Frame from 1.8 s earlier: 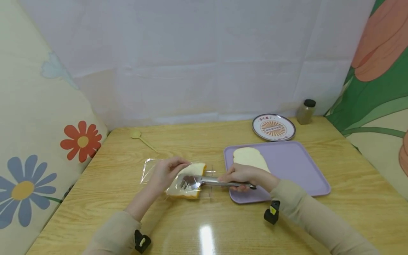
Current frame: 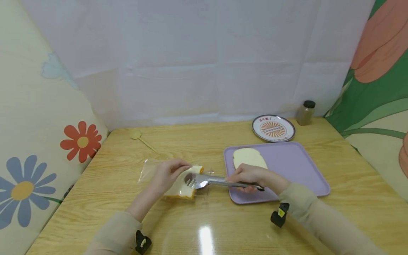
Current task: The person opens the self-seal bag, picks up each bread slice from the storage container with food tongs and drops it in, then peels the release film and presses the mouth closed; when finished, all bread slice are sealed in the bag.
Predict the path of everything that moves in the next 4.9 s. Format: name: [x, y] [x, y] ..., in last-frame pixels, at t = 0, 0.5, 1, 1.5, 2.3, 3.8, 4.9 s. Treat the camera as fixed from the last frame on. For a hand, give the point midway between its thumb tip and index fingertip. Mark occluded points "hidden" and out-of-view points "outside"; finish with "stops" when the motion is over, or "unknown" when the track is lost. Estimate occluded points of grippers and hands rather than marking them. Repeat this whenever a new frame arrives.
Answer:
metal food tongs: [222, 183] [222, 182] [238, 176] [273, 177] [300, 203] [286, 201] [276, 181]
left hand: [177, 166] [172, 162] [171, 160] [175, 163] stops
right hand: [217, 184] [215, 183] [229, 179] [264, 183] [291, 209] [275, 208] [265, 186]

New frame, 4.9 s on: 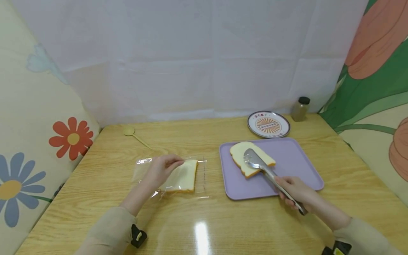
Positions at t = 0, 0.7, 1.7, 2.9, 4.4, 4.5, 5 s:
metal food tongs: [271, 176] [272, 177] [271, 174] [248, 176] [239, 171] [239, 171] [234, 173]
white bread slice: [251, 158] [252, 158] [244, 157] [215, 172] [207, 173] [206, 173] [201, 176]
right hand: [260, 182] [261, 183] [262, 180] [240, 179] [232, 173] [232, 173] [228, 174]

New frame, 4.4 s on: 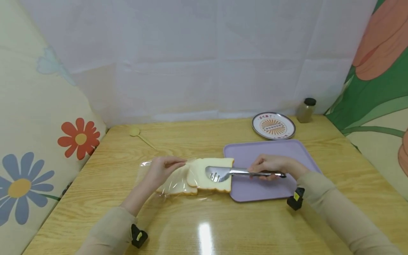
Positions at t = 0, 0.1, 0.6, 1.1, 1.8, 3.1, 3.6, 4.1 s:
metal food tongs: [244, 173] [243, 173] [238, 175] [237, 175] [233, 175] [226, 175] stops
white bread slice: [211, 174] [211, 175] [205, 177] [204, 177] [200, 178] [194, 176] stops
right hand: [237, 174] [236, 174] [232, 176] [231, 175] [228, 176] [220, 176] stops

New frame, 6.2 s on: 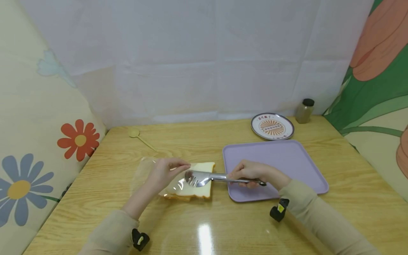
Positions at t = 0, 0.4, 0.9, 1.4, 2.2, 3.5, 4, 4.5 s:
metal food tongs: [224, 178] [222, 179] [221, 178] [220, 178] [219, 179] [223, 181] [240, 178] [269, 171]
right hand: [216, 180] [215, 182] [214, 181] [214, 181] [212, 182] [216, 183] [235, 182] [260, 175]

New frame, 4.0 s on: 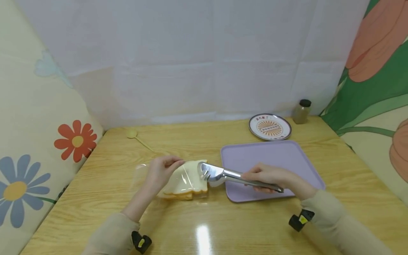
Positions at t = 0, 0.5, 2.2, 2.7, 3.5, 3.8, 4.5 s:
metal food tongs: [238, 178] [266, 171] hidden [342, 167] stops
left hand: [171, 162] [173, 162] [174, 164] [173, 165] [175, 171] stops
right hand: [232, 182] [257, 176] unknown

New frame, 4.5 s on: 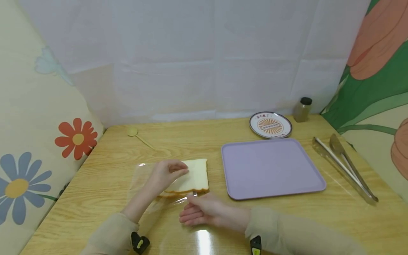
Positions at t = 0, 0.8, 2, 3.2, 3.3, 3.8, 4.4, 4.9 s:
clear self-seal plastic bag: [168, 181] [169, 182] [174, 187] [195, 177] [194, 170] [193, 152] [195, 144] [196, 147]
white bread slice: [173, 194] [173, 194] [169, 195] [185, 184] [186, 178] [184, 155] [187, 141] hidden
white bread slice: [187, 176] [187, 176] [187, 176] [194, 156] [193, 152] [190, 140] [193, 135] [195, 138]
left hand: [176, 169] [173, 161] [176, 159] [161, 145] [159, 142] [152, 133] [155, 129] [157, 130]
right hand: [173, 201] [171, 203] [185, 196] [209, 155] [209, 149] [210, 134] [212, 127] [209, 130]

